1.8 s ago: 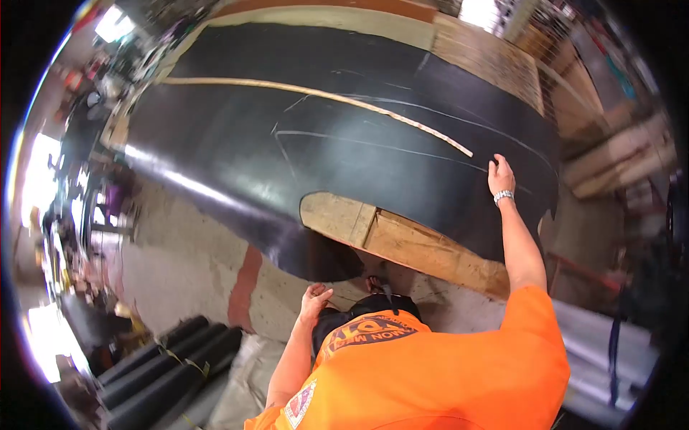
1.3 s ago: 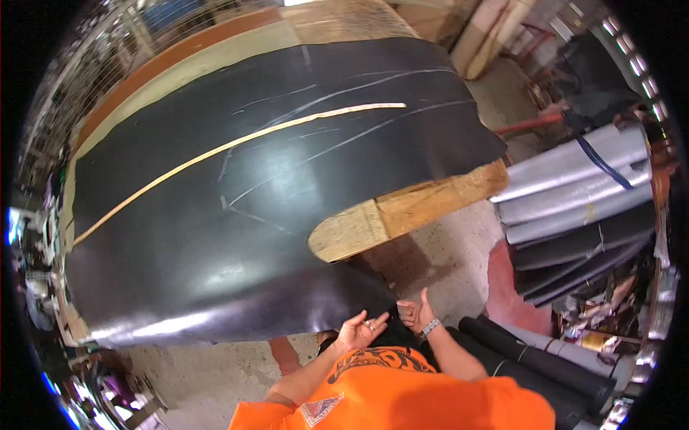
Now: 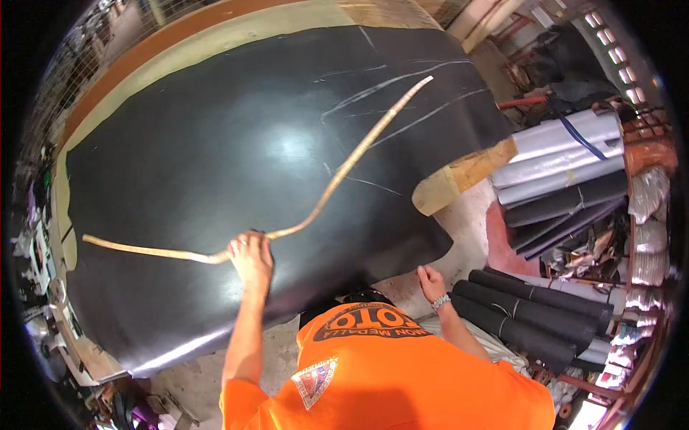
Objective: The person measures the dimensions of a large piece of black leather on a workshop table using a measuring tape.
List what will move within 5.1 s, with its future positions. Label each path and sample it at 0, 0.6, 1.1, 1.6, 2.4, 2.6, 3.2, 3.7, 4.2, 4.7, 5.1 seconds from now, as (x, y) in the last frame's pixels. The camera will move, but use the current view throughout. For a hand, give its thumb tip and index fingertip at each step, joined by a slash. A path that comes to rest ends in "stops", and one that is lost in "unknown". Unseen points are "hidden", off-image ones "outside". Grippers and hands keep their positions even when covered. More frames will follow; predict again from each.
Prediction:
large black leather hide: (264, 177) (264, 177) (264, 177) (264, 177) (264, 177) (264, 177) (264, 177) (264, 177) (264, 177) (264, 177) (465, 78)
yellow measuring tape: (274, 234) (294, 270) (366, 292) (456, 267) (508, 260) (507, 256) (533, 248) (533, 213) (542, 216) (519, 160) (478, 105)
left hand: (265, 241)/(259, 235) (262, 288)/(263, 285) (260, 314)/(253, 313) (493, 261)/(487, 259) (369, 126)/(334, 119) (407, 102)/(373, 86) (442, 89)/(419, 76) (479, 75)/(458, 64) (482, 71)/(463, 59) (505, 96)/(489, 100) (488, 92)/(486, 91)
right hand: (420, 270)/(418, 275) (294, 282)/(302, 275) (494, 271)/(497, 272) (493, 258)/(490, 260) (526, 252)/(526, 258) (524, 244)/(525, 250) (543, 231)/(546, 233) (549, 201)/(550, 206) (556, 203)/(557, 207) (532, 134)/(530, 134) (497, 68)/(493, 74)

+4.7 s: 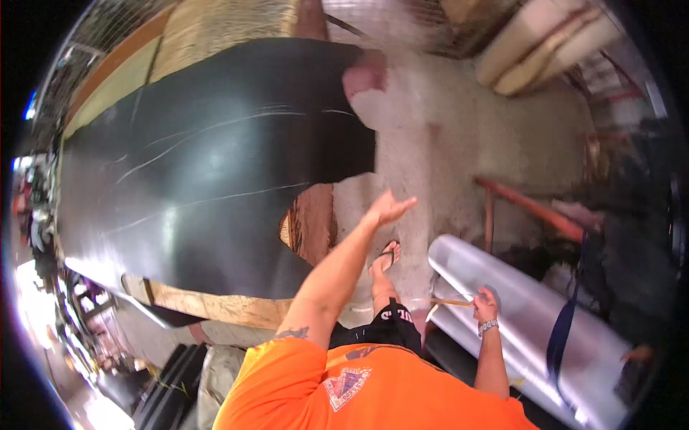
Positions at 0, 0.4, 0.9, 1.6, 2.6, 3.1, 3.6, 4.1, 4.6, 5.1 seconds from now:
large black leather hide: (194, 167) (174, 182) (139, 160) (98, 50) (154, 27) (154, 42) (162, 72) (223, 61) (174, 54) (263, 57)
yellow measuring tape: (450, 303) (427, 182) hidden hidden hidden hidden hidden (411, 13) (411, 16) (400, 14)
left hand: (417, 202)/(390, 193) (328, 187)/(327, 183) (295, 160)/(297, 159) (227, 108)/(240, 102) (318, 29)/(318, 42) (314, 14)/(313, 34) (338, 56)/(336, 65) (378, 51)/(375, 59) (419, 30)/(416, 35) (421, 44)/(410, 46)
right hand: (476, 294)/(475, 292) (442, 125)/(432, 138) (340, 45)/(338, 58) outside outside outside outside (433, 9)/(424, 9) (404, 9)/(409, 13) (419, 10)/(411, 15)

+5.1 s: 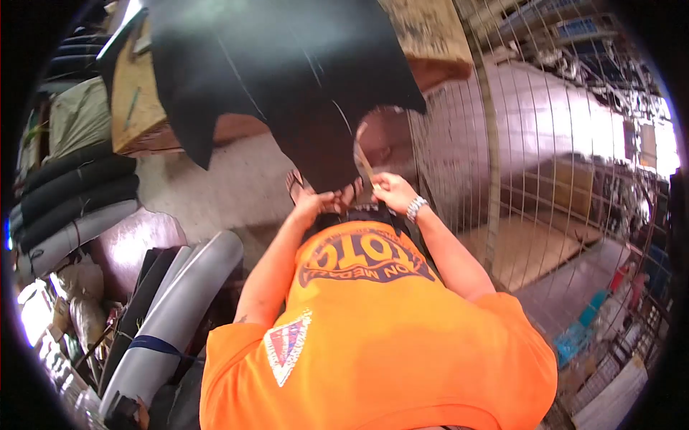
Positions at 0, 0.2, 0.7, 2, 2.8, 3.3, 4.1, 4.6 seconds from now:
large black leather hide: (274, 48) (277, 52) (258, 12) (259, 2) stops
yellow measuring tape: (367, 170) (371, 181) (338, 202) (201, 121) (201, 12) (187, 3) (225, 61) (235, 85)
left hand: (333, 195)/(333, 184) (335, 199)/(333, 187) (327, 201)/(328, 193) (140, 95)/(141, 96) outside outside stops
right hand: (374, 191)/(371, 183) (377, 199)/(381, 188) (340, 217)/(341, 219) (289, 164)/(290, 166) (216, 42)/(221, 46) (213, 33)/(218, 35) (298, 157)/(300, 162) (328, 170)/(333, 172)

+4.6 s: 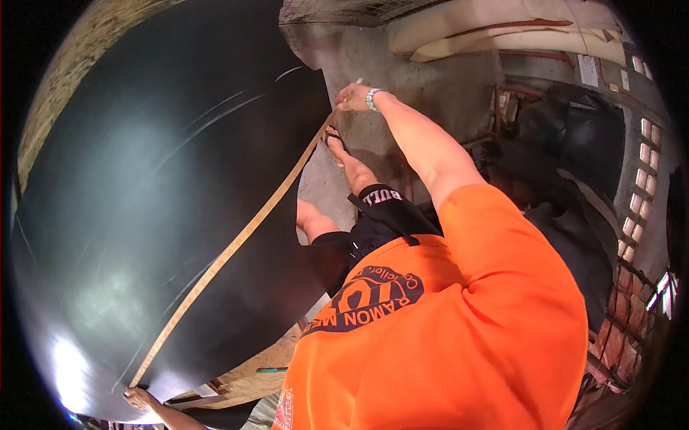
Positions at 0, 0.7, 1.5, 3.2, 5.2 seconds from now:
yellow measuring tape: (235, 245) (246, 233) (189, 305) (204, 287) (209, 280)
left hand: (122, 386)/(121, 393) (124, 383)/(123, 385) (129, 383)/(125, 386) (137, 389)/(128, 389) (130, 375)/(119, 380)
right hand: (339, 109)/(337, 104) (378, 110)/(375, 103) (401, 108)/(406, 108) (388, 107)/(386, 97) (390, 113)/(398, 111)

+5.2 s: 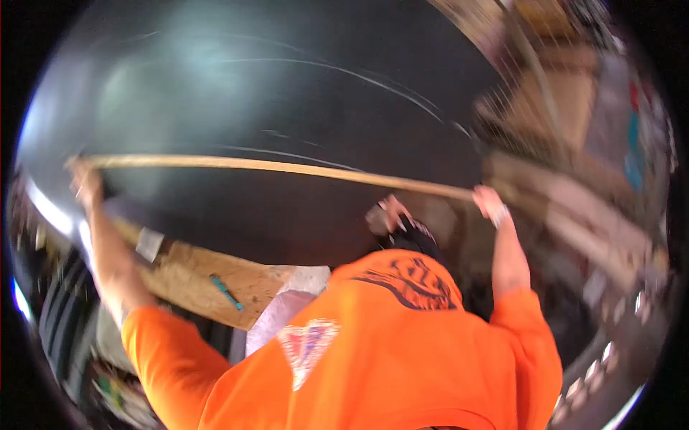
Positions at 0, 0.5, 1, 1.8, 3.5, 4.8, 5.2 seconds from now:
large black leather hide: (221, 102) (221, 102) (221, 102) (221, 102) (177, 92) (154, 63) (207, 79)
yellow measuring tape: (285, 168) (272, 167) (267, 164) (332, 138) (275, 113) (275, 97) (336, 104)
left hand: (89, 163)/(77, 154) (91, 170)/(79, 163) (86, 168)/(76, 163) (80, 127)/(70, 126) (89, 122)/(83, 118) (208, 136)/(175, 141) (472, 202)/(459, 196)
right hand: (472, 195)/(476, 199) (473, 195)/(476, 197) (471, 189)/(470, 186) (475, 162)/(474, 161) (472, 152)/(470, 149) (485, 160)/(485, 162) (487, 160)/(486, 161)

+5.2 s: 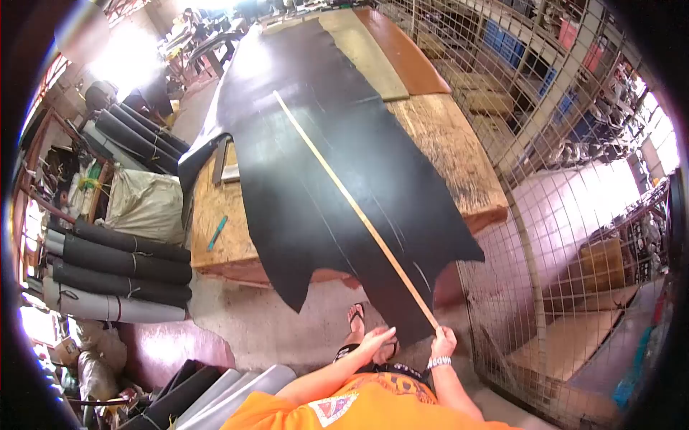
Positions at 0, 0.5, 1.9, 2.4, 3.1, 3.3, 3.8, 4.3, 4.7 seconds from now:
large black leather hide: (318, 140) (339, 178) (305, 114) (305, 114) (180, 120) (191, 124) (351, 137) stops
yellow measuring tape: (357, 210) (370, 226) (164, 266) (157, 244) (164, 187) (172, 204) (170, 247) (152, 135) (172, 101)
left hand: (393, 330)/(390, 330) (407, 339)/(411, 340) (138, 286)/(137, 286) (170, 222)/(168, 212) (144, 163)/(147, 169) (161, 194)/(155, 201) (148, 215)/(148, 215) (150, 134)/(153, 135) (170, 95)/(172, 96)
right hand: (439, 327)/(438, 328) (439, 324)/(437, 326) (146, 235)/(148, 236) (178, 203)/(187, 203) (173, 221)/(173, 221) (175, 237)/(175, 232) (184, 283)/(186, 288) (159, 148)/(163, 150) (171, 105)/(172, 107)

